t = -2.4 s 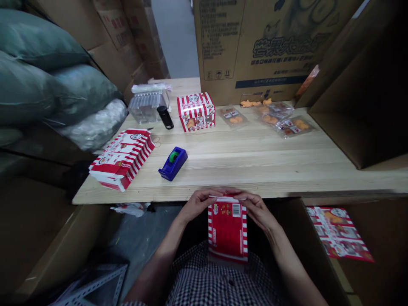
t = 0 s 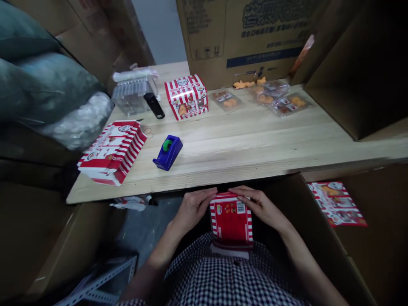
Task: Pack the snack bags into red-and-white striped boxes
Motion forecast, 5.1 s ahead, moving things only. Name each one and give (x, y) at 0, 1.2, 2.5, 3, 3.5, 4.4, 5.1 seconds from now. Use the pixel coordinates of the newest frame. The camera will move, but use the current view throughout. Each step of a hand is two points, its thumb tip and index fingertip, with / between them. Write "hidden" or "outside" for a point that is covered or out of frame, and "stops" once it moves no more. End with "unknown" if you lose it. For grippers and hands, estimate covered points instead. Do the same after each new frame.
red-and-white striped box: (231, 221) (229, 216) (219, 193) (216, 192) (219, 207) (223, 204) (207, 157)
clear snack bag: (226, 100) (226, 100) (226, 100) (226, 100) (226, 100) (226, 100) (222, 93)
left hand: (215, 200)/(220, 191) (163, 156)/(161, 162) (194, 181)/(199, 185) (209, 191)/(215, 193) (206, 194)/(200, 205) (204, 185)/(201, 164) (194, 148)/(194, 145)
right hand: (241, 198)/(230, 190) (245, 192)/(239, 188) (237, 192)/(226, 181) (228, 204)/(217, 194) (233, 195)/(222, 189) (235, 165)/(229, 163) (223, 109)/(221, 101)

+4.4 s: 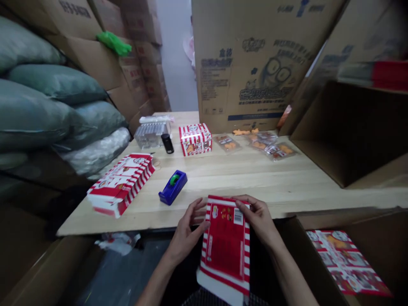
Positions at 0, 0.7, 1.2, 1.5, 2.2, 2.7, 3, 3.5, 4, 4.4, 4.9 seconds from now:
red-and-white striped box: (226, 244) (210, 192) (210, 188) (211, 190) (209, 191) (219, 207) (220, 206) (222, 205) (219, 209) (220, 203) (213, 208)
clear snack bag: (227, 143) (225, 138) (243, 140) (245, 170) (136, 223) (152, 225) (170, 226) (171, 223) (176, 218) (182, 205) (194, 197)
left hand: (208, 221)/(206, 200) (199, 183)/(199, 180) (199, 179)/(197, 170) (217, 182)/(205, 168) (131, 238)/(127, 232) (150, 234)/(147, 229) (168, 232)/(169, 228) (167, 231)/(170, 228) (186, 218)/(184, 216) (179, 205)/(179, 199) (199, 206)/(206, 201)
right hand: (237, 203)/(231, 201) (225, 150)/(224, 143) (247, 142)/(247, 142) (273, 154)/(272, 154) (220, 197)/(194, 193) (216, 226)/(203, 194) (216, 226)/(204, 194) (215, 227)/(204, 194) (215, 231)/(203, 198) (214, 222)/(206, 190) (204, 224)/(213, 187)

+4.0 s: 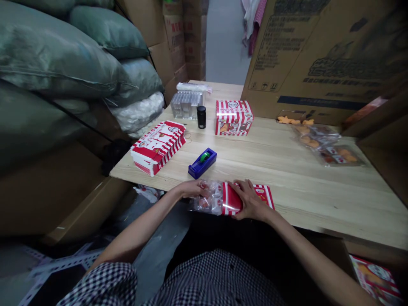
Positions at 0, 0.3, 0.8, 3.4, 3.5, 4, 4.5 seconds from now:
red-and-white striped box: (247, 199) (251, 195) (253, 203) (243, 262) (242, 261) (246, 258) (245, 258)
clear snack bag: (208, 197) (214, 186) (238, 185) (245, 226) (245, 226) (247, 226) hidden
left hand: (213, 197)/(209, 194) (208, 183)/(207, 177) (236, 194)/(244, 191) (230, 223)/(233, 218) (230, 224)/(234, 216) (234, 217)/(237, 209) (231, 220)/(238, 218)
right hand: (235, 216)/(230, 183) (237, 209)/(237, 177) (231, 210)/(254, 179) (269, 242)/(263, 229) (265, 238)/(264, 230) (261, 230)/(261, 223) (260, 239)/(256, 226)

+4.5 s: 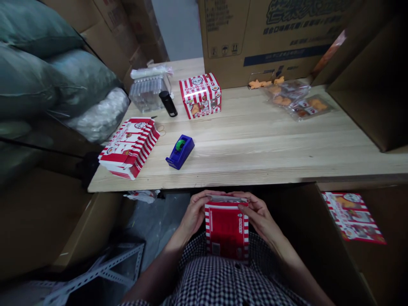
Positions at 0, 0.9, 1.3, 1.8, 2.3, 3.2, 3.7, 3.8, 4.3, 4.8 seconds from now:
left hand: (212, 199)/(218, 194) (219, 196)/(225, 191) (221, 193)/(226, 191) (216, 204)/(224, 195) (221, 200)/(226, 200) (223, 207)/(231, 192) (205, 189)/(209, 177) (182, 167)/(177, 157) (172, 155)/(171, 159) (169, 166)/(169, 169)
right hand: (241, 207)/(236, 197) (236, 196)/(230, 192) (234, 194)/(230, 193) (235, 199)/(228, 194) (239, 203)/(230, 190) (247, 202)/(241, 197) (234, 202)/(227, 197) (236, 201)/(229, 196) (237, 202)/(230, 196) (237, 200)/(232, 195)

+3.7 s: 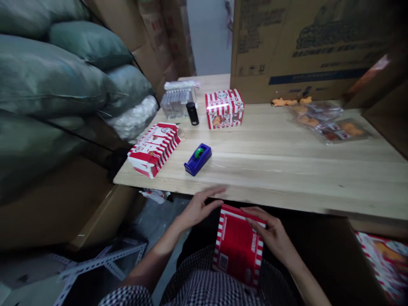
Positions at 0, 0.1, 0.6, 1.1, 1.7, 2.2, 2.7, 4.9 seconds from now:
red-and-white striped box: (239, 244) (239, 243) (241, 241) (240, 242) (253, 184) (257, 181) (260, 184) hidden
left hand: (219, 199)/(224, 188) (198, 174)/(195, 163) (191, 161)/(189, 164) (186, 171)/(186, 173) (238, 183)/(237, 176) (251, 177)/(235, 160) (249, 185)/(252, 174) (182, 173)/(180, 168)
right hand: (248, 218)/(240, 211) (249, 218)/(242, 211) (251, 220)/(244, 212) (250, 217)/(246, 211) (262, 193)/(256, 183) (263, 190)/(255, 174) (277, 199)/(279, 182) (291, 221)/(282, 197)

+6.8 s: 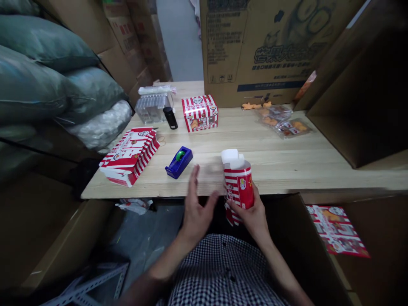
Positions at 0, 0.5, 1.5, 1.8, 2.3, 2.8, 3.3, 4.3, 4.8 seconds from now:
red-and-white striped box: (238, 187) (236, 183) (236, 210) (231, 210) (230, 215) (227, 221) (227, 225) stops
left hand: (216, 191)/(202, 169) (235, 203)/(234, 190) (228, 204)/(230, 197) (223, 201)/(222, 193) (222, 210)/(224, 202) (210, 195)/(208, 184) (209, 192)/(210, 191) (212, 189)/(214, 187) (215, 194)/(220, 188)
right hand: (230, 201)/(249, 179) (225, 209)/(251, 185) (261, 205)/(247, 191) (253, 216)/(245, 204) (246, 214)/(242, 200) (245, 206)/(239, 194) (247, 202)/(244, 187) (239, 190)/(235, 181) (238, 193)/(236, 189)

